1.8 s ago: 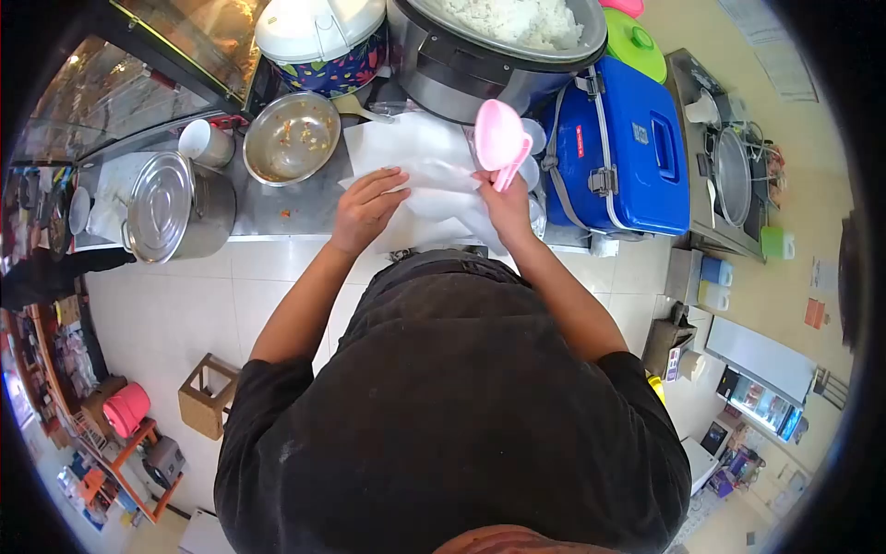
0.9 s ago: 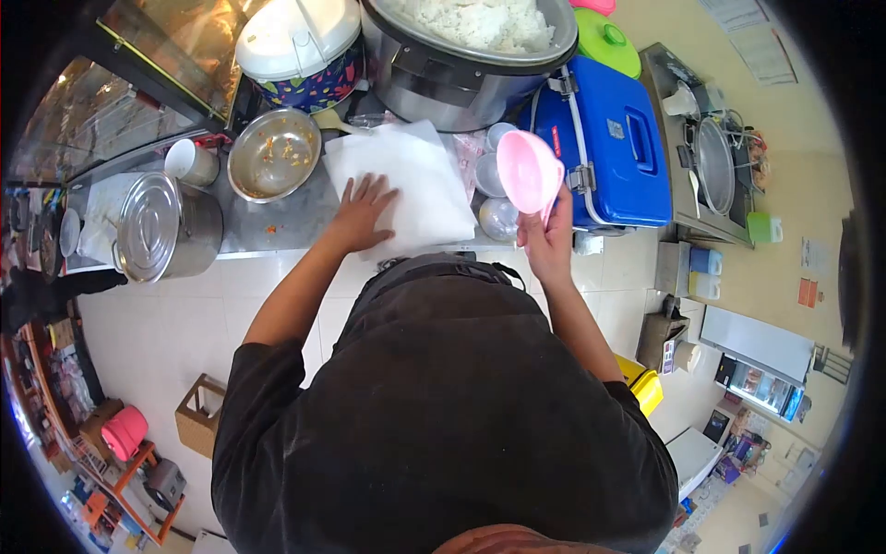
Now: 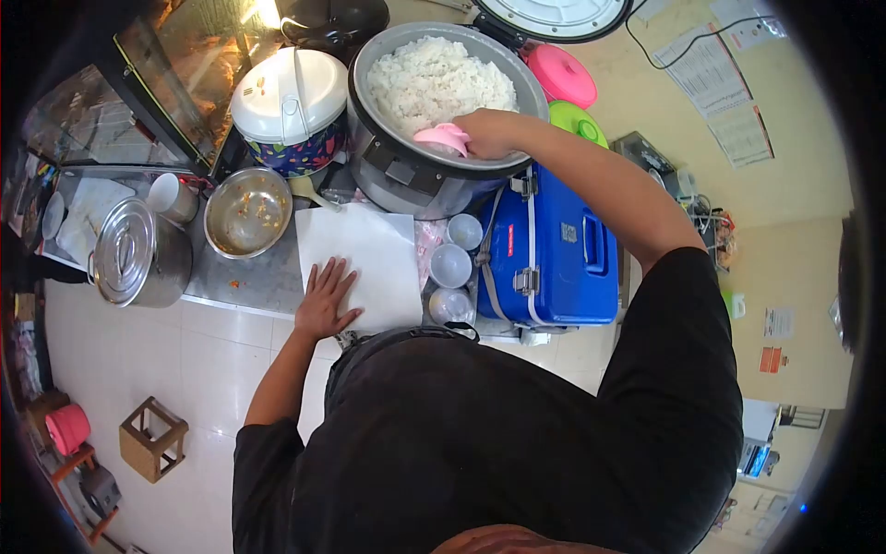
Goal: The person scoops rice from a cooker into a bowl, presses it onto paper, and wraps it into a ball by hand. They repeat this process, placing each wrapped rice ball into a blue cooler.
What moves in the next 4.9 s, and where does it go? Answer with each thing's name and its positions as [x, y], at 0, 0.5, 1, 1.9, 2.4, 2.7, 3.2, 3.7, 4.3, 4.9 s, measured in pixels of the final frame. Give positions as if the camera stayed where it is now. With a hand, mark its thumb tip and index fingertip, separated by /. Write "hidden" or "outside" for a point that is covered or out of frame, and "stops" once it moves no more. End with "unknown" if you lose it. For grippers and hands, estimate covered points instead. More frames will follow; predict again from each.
pink plastic rice scoop: [443, 138] [480, 119] [441, 197] [360, 269] [408, 233] [298, 262] [271, 263] stops
portion of white rice: hidden [479, 110] [411, 190] [367, 259] [350, 285] stops
left hand: [360, 310]/[354, 272] [361, 312]/[354, 271] [329, 303]/[323, 281] [330, 308]/[316, 270] [334, 303]/[322, 256] [326, 310]/[328, 290] [260, 305]/[251, 278] [336, 314]/[336, 296] [327, 293]/[324, 284] [314, 296]/[311, 307]
right hand: [468, 153]/[458, 140] [507, 149]/[509, 144] [439, 229]/[433, 231] [387, 287]/[360, 257] [407, 258]/[420, 224] [321, 305]/[317, 268] [387, 315]/[388, 307] [389, 301]/[390, 297] [402, 306]/[401, 293] [407, 301]/[413, 306]

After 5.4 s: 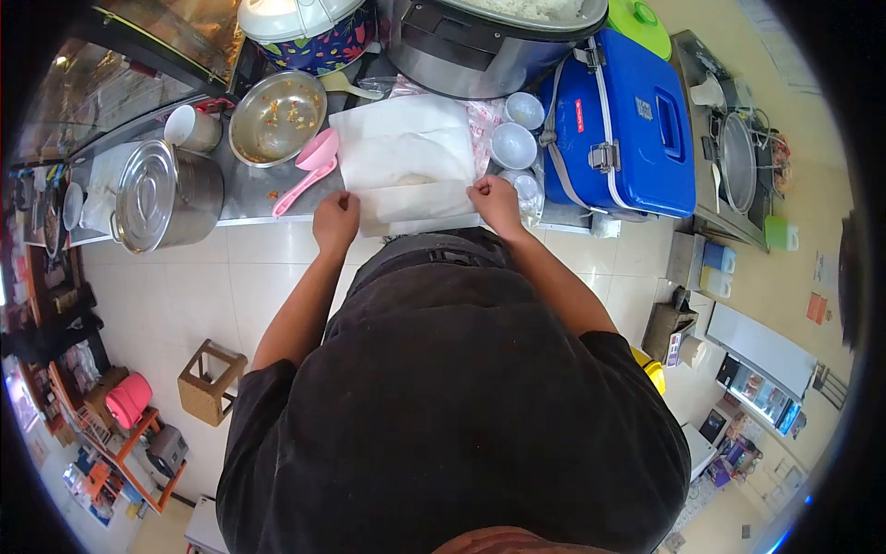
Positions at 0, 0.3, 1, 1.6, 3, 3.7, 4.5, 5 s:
white wrapping paper sheet: [410, 180] [414, 175] [414, 172] [438, 190] [411, 179] [409, 190] [437, 156] [351, 210]
left hand: [354, 199]/[350, 198] [402, 224]/[416, 192] [419, 188]/[425, 131] [408, 214]/[417, 185] [391, 176]/[393, 155] [384, 202]/[386, 194] [423, 184]/[408, 127] [353, 218]/[342, 184]
right hand: [469, 190]/[476, 190] [466, 165]/[469, 149] [467, 203]/[465, 198] [479, 200]/[477, 193] [432, 175]/[429, 156] [441, 202]/[434, 184] [442, 167]/[437, 142] [385, 204]/[373, 190]

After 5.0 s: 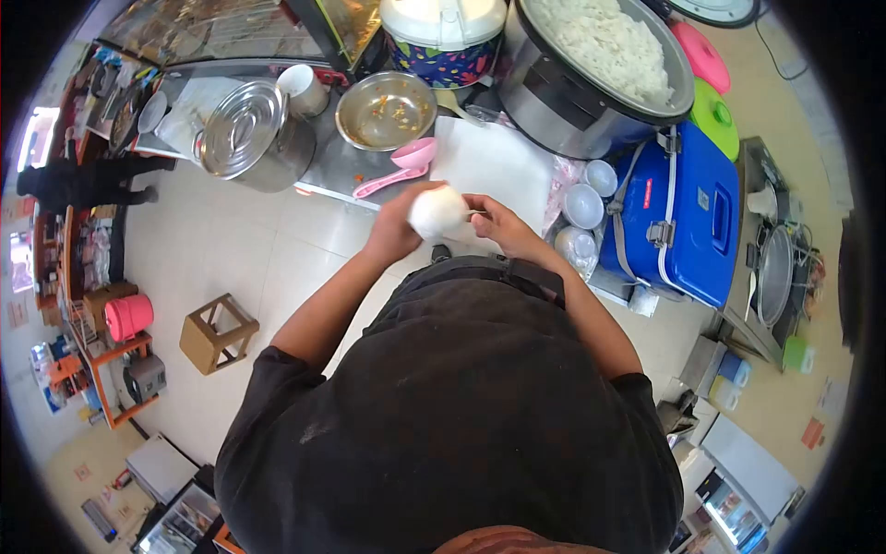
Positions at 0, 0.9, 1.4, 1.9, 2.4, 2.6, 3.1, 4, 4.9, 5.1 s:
pink plastic rice scoop: [410, 159] [410, 159] [416, 158] [417, 167] [592, 90] [672, 44] [610, 70] [636, 27] [627, 42] [625, 33]
white wrapping paper sheet: [438, 212] [358, 235] [717, 165] stops
left hand: [438, 220]/[439, 186] [368, 237]/[345, 210] [416, 190]/[415, 153] [385, 199]/[383, 187] [558, 212]/[581, 157] [495, 198]/[506, 157] [437, 210]/[433, 197] [383, 270]/[384, 275] [410, 293]/[414, 298] [413, 286]/[413, 284]
right hand: [471, 216]/[459, 203] [379, 227]/[380, 190] [716, 154]/[725, 154] [631, 218]/[643, 195] [592, 138]/[600, 119] [693, 74]/[701, 62] [643, 82]/[639, 68] [665, 47]/[664, 34] [654, 62]/[652, 54] [662, 53]/[652, 24]

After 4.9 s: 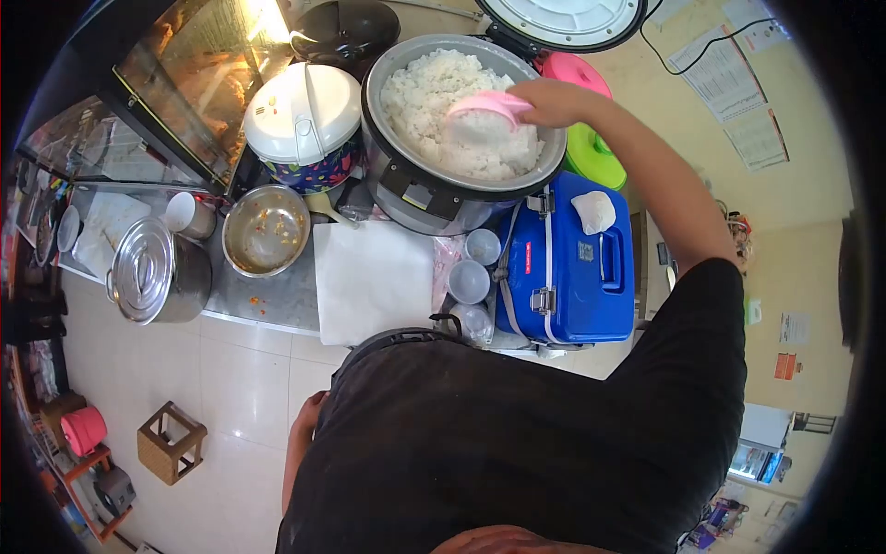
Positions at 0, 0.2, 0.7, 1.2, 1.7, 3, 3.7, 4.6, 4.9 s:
pink plastic rice scoop: [485, 111] [478, 106] [469, 159] [476, 112] [471, 158] [368, 286] [483, 259] stops
white wrapping paper sheet: [374, 280] [374, 280] [374, 280] [374, 280] [374, 280] [374, 280] [374, 286] [378, 309] [378, 305]
left hand: [329, 392]/[334, 393] [326, 392]/[327, 388] [322, 320]/[322, 313] [339, 326]/[338, 307] [339, 329]/[338, 310] [352, 327]/[339, 300] [351, 313]/[349, 309] [333, 317]/[332, 326] [334, 308]/[329, 322]
right hand: [515, 127]/[514, 116] [521, 118]/[509, 85] [503, 163]/[499, 153] [517, 128]/[510, 108] [505, 164]/[507, 154] [382, 307]/[378, 274] [414, 329]/[417, 295] [424, 316]/[426, 317] [417, 310]/[426, 319]

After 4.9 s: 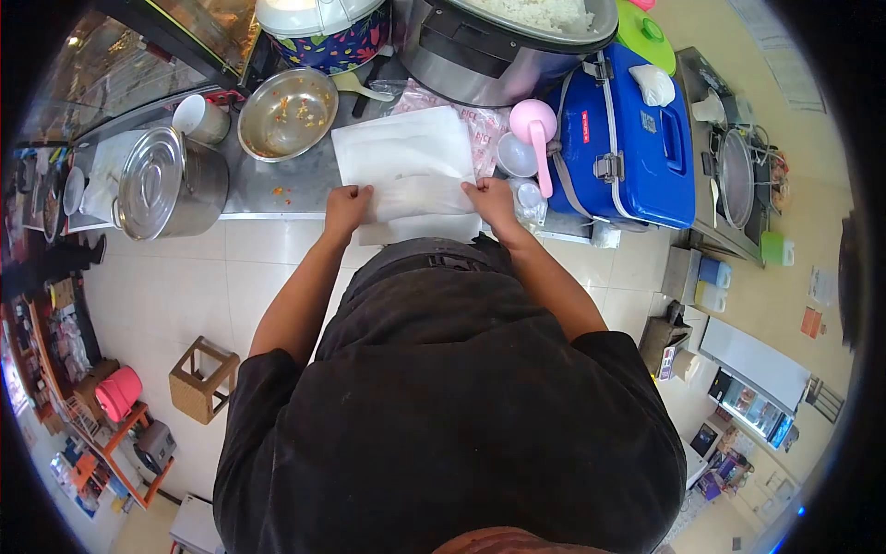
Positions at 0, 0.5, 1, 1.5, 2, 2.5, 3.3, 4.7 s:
white wrapping paper sheet: [417, 187] [411, 180] [415, 180] [414, 197] [431, 196] [417, 196] [417, 192] [485, 196]
left hand: [369, 188]/[364, 205] [358, 168]/[357, 155] [376, 171]/[381, 155] [346, 193]/[346, 185] [410, 225]/[429, 192] [388, 212]/[390, 196] [394, 190]/[393, 182] [482, 215]/[516, 166]
right hand: [463, 185]/[473, 196] [449, 156]/[450, 141] [455, 173]/[458, 154] [482, 210]/[476, 202] [481, 209]/[473, 196] [443, 216]/[444, 204] [440, 188]/[436, 180] [485, 193]/[467, 164]

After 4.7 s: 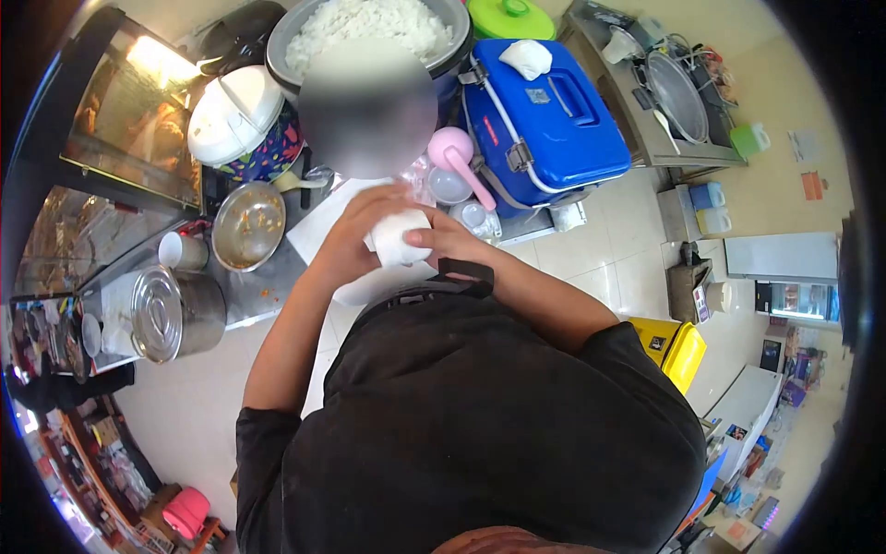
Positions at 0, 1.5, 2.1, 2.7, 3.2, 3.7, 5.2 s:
pink plastic rice scoop: [454, 155] [380, 62] [364, 78] [363, 28] [359, 239] [395, 176] [437, 164]
white wrapping paper sheet: [399, 238] [569, 112] stops
white wrapping paper sheet: [327, 224] [327, 224] [327, 224] [327, 224] [327, 224] [327, 224] [357, 239]
portion of white rice: hidden hidden hidden [350, 28] [353, 150] [361, 234] [361, 234]
left hand: [408, 254]/[410, 203] [373, 252]/[354, 221] [372, 251]/[354, 222] [362, 249]/[348, 226] [365, 287]/[358, 265] [362, 298]/[355, 279] [334, 264]/[334, 264]
right hand: [401, 235]/[386, 217] [414, 62]/[400, 27] [388, 63]/[383, 58] [384, 49]/[386, 55] [389, 242]/[360, 221] [412, 187]/[412, 155] [416, 227]/[413, 229]

